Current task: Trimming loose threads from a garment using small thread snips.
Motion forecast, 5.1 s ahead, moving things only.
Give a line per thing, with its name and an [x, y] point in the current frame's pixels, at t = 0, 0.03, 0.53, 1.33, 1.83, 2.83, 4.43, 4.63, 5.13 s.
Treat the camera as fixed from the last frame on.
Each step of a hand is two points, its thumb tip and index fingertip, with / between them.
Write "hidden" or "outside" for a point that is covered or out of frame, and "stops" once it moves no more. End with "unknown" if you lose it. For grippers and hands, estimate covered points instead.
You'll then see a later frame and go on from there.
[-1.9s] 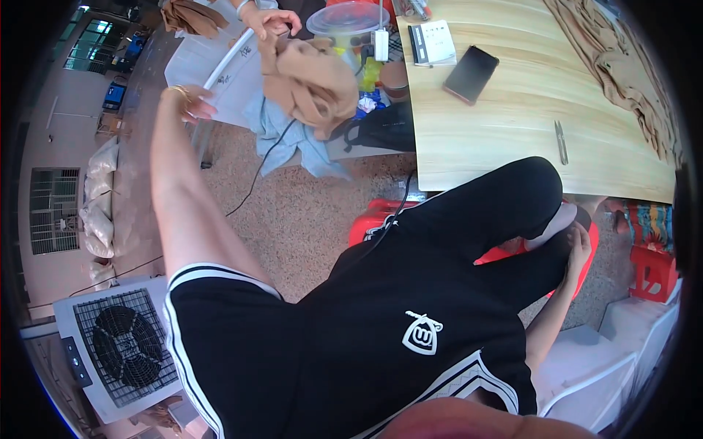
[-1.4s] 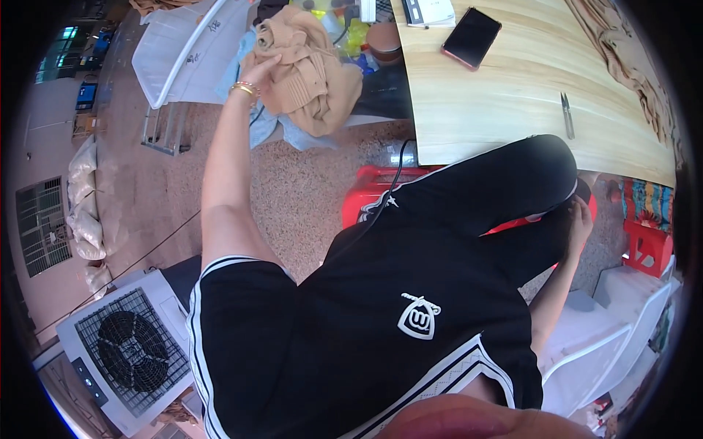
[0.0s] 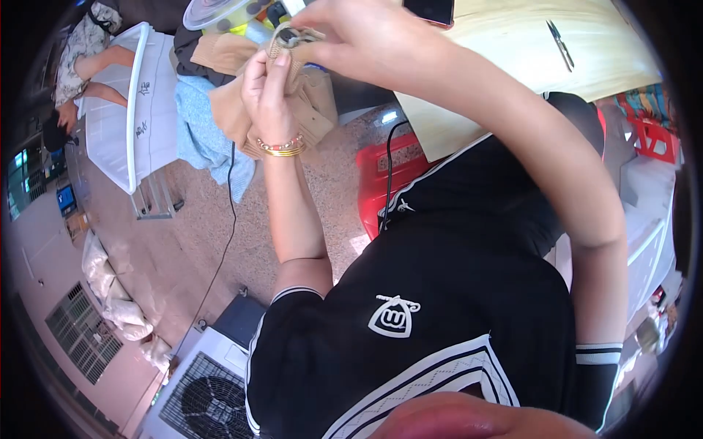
tan knit cardigan with buttons: [275, 93] [275, 95] [281, 101] [281, 98] [282, 102] [288, 100] [130, 58] hidden [561, 129]
left hand: [279, 57]/[280, 47] [284, 57]/[285, 46] [298, 66]/[300, 56] [296, 69]/[296, 54] [306, 58]/[291, 44] [293, 59]/[292, 45] unknown
right hand: [308, 44]/[302, 28] [306, 46]/[301, 30] [316, 50]/[302, 50] [317, 47]/[304, 48] [310, 46]/[307, 58] [320, 46]/[318, 58] [286, 22]/outside unknown

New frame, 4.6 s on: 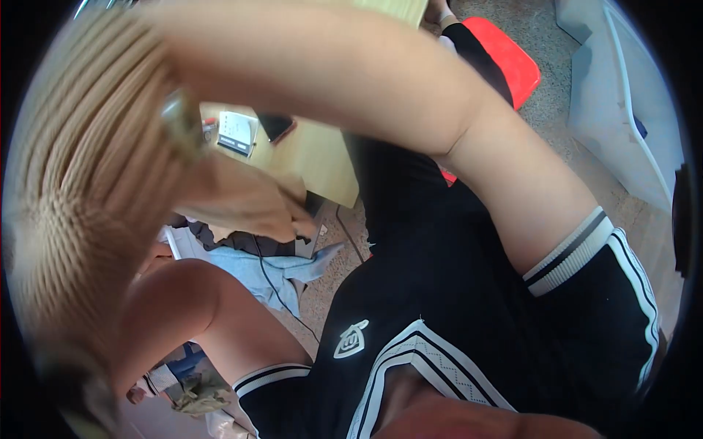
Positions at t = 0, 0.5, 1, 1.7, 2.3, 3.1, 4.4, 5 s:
tan knit cardigan with buttons: [110, 176] [399, 81] [420, 63] [419, 62] [404, 56] [401, 52] [401, 58] [390, 60]
left hand: [154, 151]/[160, 104] [377, 44]/[379, 26] [410, 47]/[410, 32] [405, 48]/[399, 32] [415, 50]/[401, 35] [422, 75]/[407, 53] [409, 56]/[403, 37] [444, 91]/[437, 58]
right hand: [185, 120]/[177, 98] [431, 35]/[420, 15] [442, 49]/[438, 35] [437, 41]/[422, 35] [440, 44]/[430, 35] [456, 74]/[469, 59] [443, 28]/[452, 13] [445, 75]/[439, 50]

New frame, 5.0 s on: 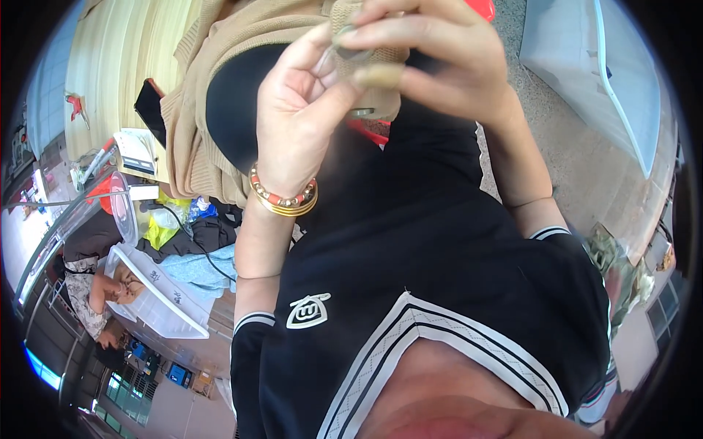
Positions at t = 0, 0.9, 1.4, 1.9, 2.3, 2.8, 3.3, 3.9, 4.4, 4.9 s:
tan knit cardigan with buttons: [275, 49] [323, 41] [169, 83] [260, 79] [260, 87] [212, 86] [204, 91] [212, 95] [218, 86] [213, 100]
left hand: [371, 78]/[359, 20] [355, 63]/[334, 14] unknown
right hand: [372, 65]/[360, 24] [376, 28]/[354, 23] outside outside outside outside [237, 12]/[221, 3] outside outside outside

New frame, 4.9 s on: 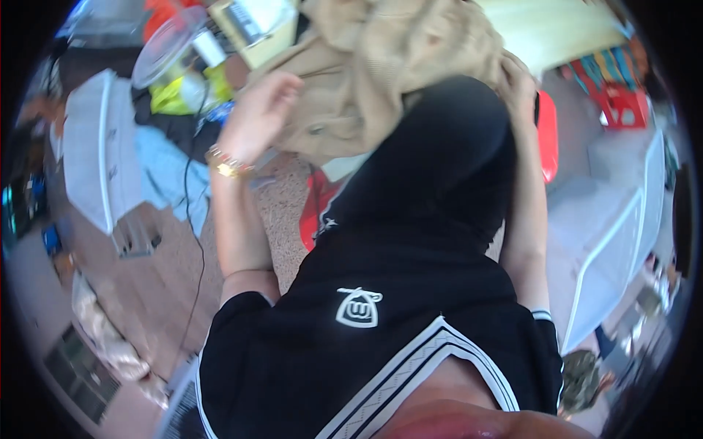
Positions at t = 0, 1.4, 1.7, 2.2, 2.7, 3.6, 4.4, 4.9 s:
tan knit cardigan with buttons: [379, 60] [472, 132] [453, 104] [450, 136] stops
tan knit cardigan with buttons: hidden hidden hidden hidden hidden outside [510, 40] [467, 41]
small metal thread snips: hidden hidden [522, 133] [534, 150] [534, 156] [552, 183] [575, 158] [574, 101]
left hand: [295, 101]/[300, 89] [494, 130]/[517, 116] [487, 111]/[497, 98] [99, 55]/[81, 85] unknown
right hand: [496, 63]/[496, 51] [538, 157]/[537, 136] [516, 162]/[521, 131] [526, 157]/[526, 135] [528, 162]/[527, 144] [546, 179]/[545, 159] [561, 150]/[567, 129] [536, 93]/[544, 65]

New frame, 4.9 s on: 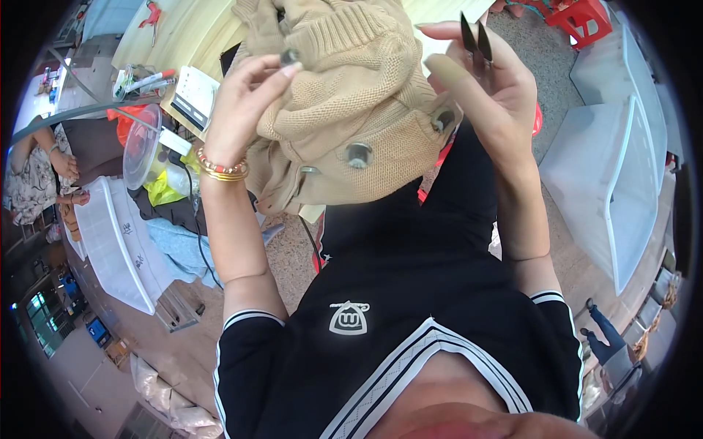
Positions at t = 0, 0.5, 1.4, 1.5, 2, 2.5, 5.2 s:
tan knit cardigan with buttons: [335, 60] [349, 45] [385, 53] [387, 54] [397, 52] [396, 57] [354, 111]
small metal thread snips: [479, 49] [431, 46] [443, 30] [443, 31] [441, 34] [442, 41] hidden
left hand: [291, 68]/[287, 62] [372, 34]/[376, 32] [368, 46]/[370, 32] [367, 47]/[370, 32] [360, 43]/[361, 27] [354, 43]/[357, 26] [238, 144]/[247, 133]
right hand: [432, 67]/[426, 31] [397, 52]/[388, 18] [406, 31]/[398, 40] [404, 32]/[398, 46] [406, 33]/[392, 38] [395, 51]/[387, 24] [459, 21]/[444, 11]

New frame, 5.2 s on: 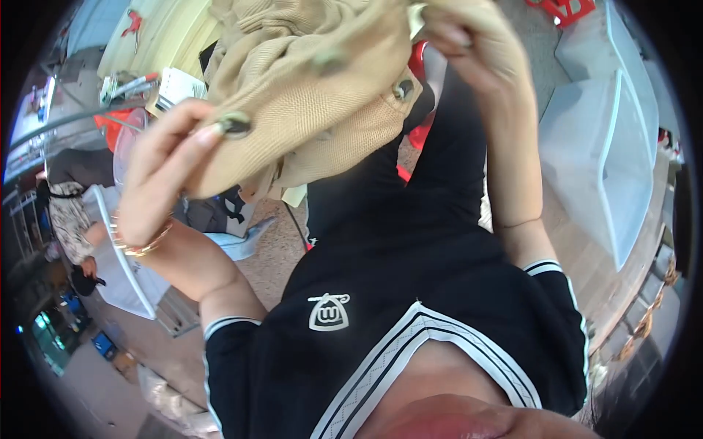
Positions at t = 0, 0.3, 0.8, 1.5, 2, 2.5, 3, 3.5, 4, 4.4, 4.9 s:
tan knit cardigan with buttons: [302, 82] [342, 43] [346, 35] [347, 35] [282, 24] [288, 28] [346, 29] [363, 33] [363, 23] [366, 25] [371, 27]
small metal thread snips: hidden [435, 38] [429, 27] [428, 31] [437, 38] [445, 45] [433, 36] [447, 45] [418, 35] [431, 35] [435, 33]
left hand: [210, 133]/[220, 123] [318, 34]/[323, 15] [378, 52]/[356, 28] [366, 38]/[352, 31] [395, 44]/[381, 48] [375, 33]/[373, 38] [365, 31]/[362, 28] [357, 16]/[359, 13] [365, 19]/[363, 21] [369, 21]/[365, 25] [379, 22]/[372, 19]
right hand: outside outside [395, 26]/[381, 2] [397, 26]/[386, 27] [418, 34]/[411, 29] [407, 36]/[407, 25] [393, 36]/[388, 24] [438, 51]/[446, 18] [428, 47]/[426, 19] [448, 40]/[447, 17] [440, 49]/[450, 37]

